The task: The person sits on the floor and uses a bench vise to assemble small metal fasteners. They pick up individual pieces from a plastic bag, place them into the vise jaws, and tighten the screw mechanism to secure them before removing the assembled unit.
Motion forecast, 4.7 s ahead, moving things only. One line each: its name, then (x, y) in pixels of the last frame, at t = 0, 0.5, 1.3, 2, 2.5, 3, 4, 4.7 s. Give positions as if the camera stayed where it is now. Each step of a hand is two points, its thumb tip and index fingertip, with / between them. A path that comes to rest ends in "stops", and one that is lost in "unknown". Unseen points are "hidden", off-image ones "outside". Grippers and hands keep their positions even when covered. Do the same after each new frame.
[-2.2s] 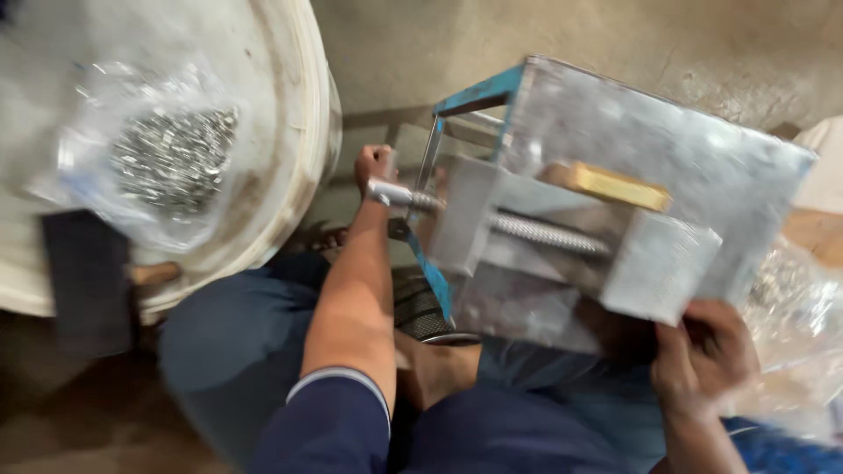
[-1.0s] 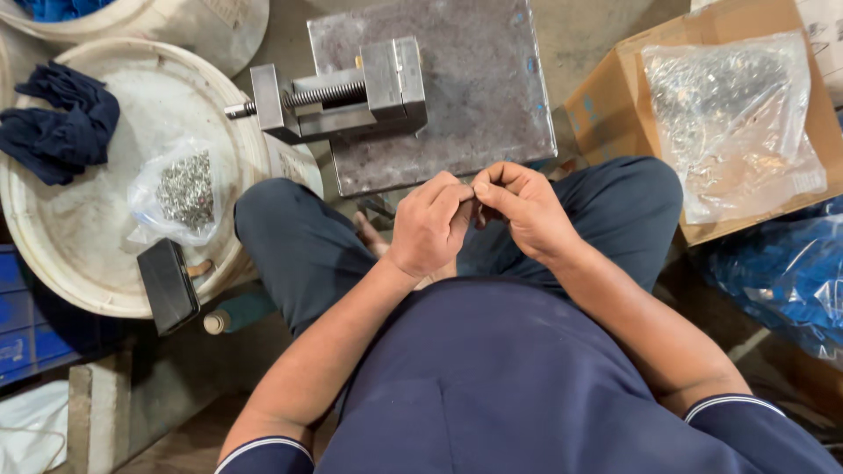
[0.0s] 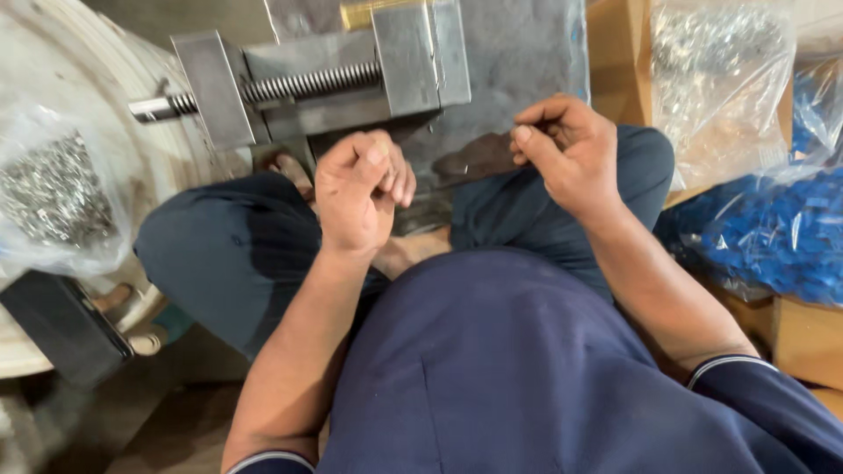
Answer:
small metal pin: hidden hidden (458, 133) (443, 79) (440, 76) (441, 78) hidden hidden
left hand: (378, 148)/(380, 175) (418, 157)/(414, 170) (438, 139)/(451, 154) (437, 137)/(440, 144) (435, 136)/(437, 141) (435, 136)/(438, 139) (400, 136)/(405, 140) (409, 138)/(411, 138)
right hand: (514, 134)/(518, 121) (467, 187)/(467, 181) (469, 129)/(475, 118) (454, 80)/(455, 68) (453, 80)/(452, 68) (452, 80)/(452, 70) (445, 151)/(442, 130) (451, 193)/(446, 189)

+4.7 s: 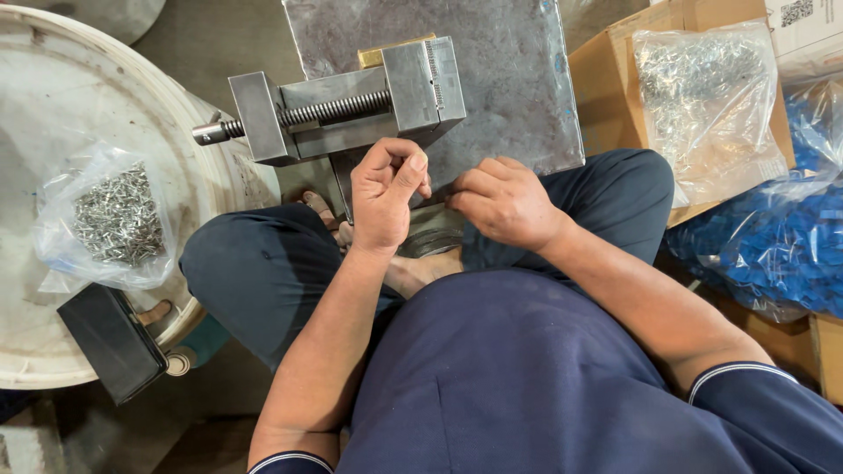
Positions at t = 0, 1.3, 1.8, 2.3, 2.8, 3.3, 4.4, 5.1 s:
handful of metal pins: hidden hidden hidden hidden (704, 162) (693, 149) (713, 156) (702, 139)
left hand: (421, 159)/(422, 159) (461, 168)/(457, 147) (462, 168)/(458, 146) (410, 179)/(408, 162) (382, 171)/(378, 155) (383, 168)/(378, 149) (389, 166)/(384, 148) (416, 172)/(411, 153)
right hand: (460, 209)/(455, 204) (468, 97)/(475, 89) (459, 104)/(463, 94) (599, 103)/(606, 92) (689, 144)/(710, 134) (680, 131)/(687, 131) (744, 127)/(730, 124) (730, 104)/(720, 121)

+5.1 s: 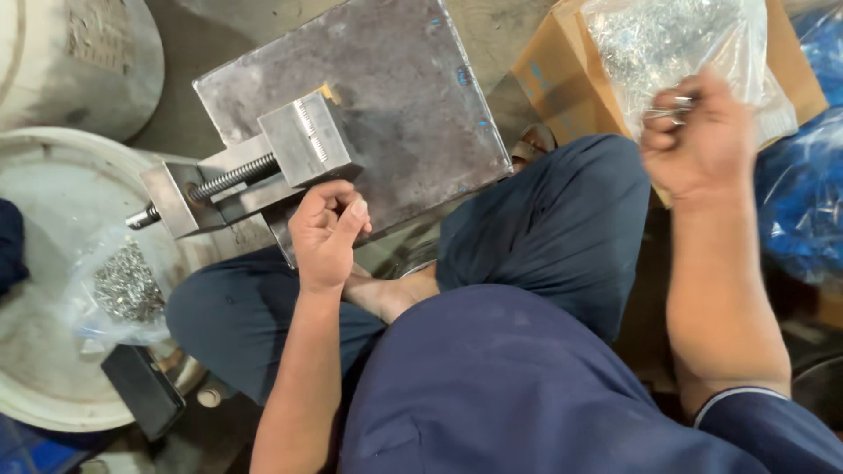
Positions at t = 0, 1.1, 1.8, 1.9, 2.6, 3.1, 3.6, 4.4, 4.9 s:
handful of metal pins: (669, 111) (406, 140) stops
left hand: (359, 206)/(352, 189) (380, 212)/(373, 204) (386, 214)/(379, 196) (388, 214)/(381, 194) (372, 219)/(374, 213) (369, 208)/(370, 212) (372, 211)/(374, 201) (380, 205)/(377, 198) (376, 201)/(377, 198)
right hand: (698, 63)/(689, 85) (446, 125)/(435, 118) (456, 160)/(453, 144) (441, 177)/(441, 164) (404, 201)/(414, 190) (388, 205)/(391, 191) (385, 207)/(386, 181) (388, 203)/(403, 195) (390, 202)/(384, 181)

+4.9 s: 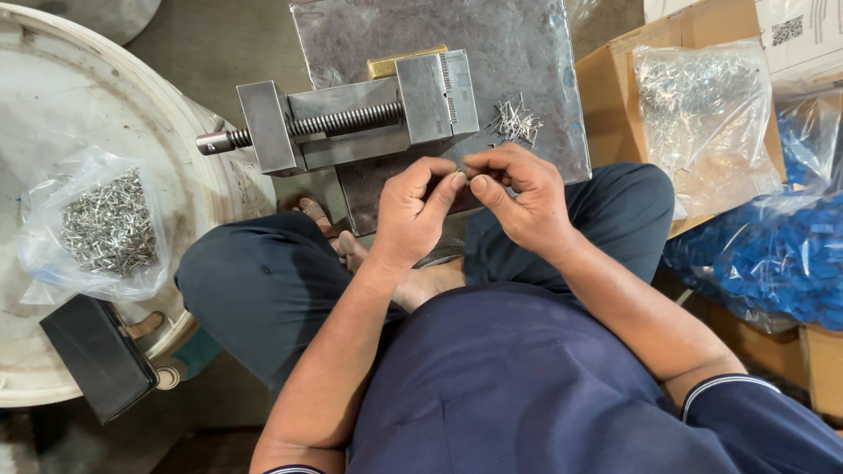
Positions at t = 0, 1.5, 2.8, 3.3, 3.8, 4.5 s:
small metal pin: (464, 172) (459, 126) hidden hidden hidden hidden
small metal pin: hidden hidden hidden (473, 134) (458, 121) hidden
left hand: (460, 178)/(459, 175) (466, 185)/(459, 149) (474, 192)/(476, 176) (468, 185)/(465, 165) (471, 188)/(468, 164) (463, 194)/(460, 171)
right hand: (474, 182)/(472, 160) (467, 127)/(469, 116) (483, 167)/(491, 159) (487, 133)/(494, 127) (466, 120)/(472, 113) (546, 139)/(549, 128)

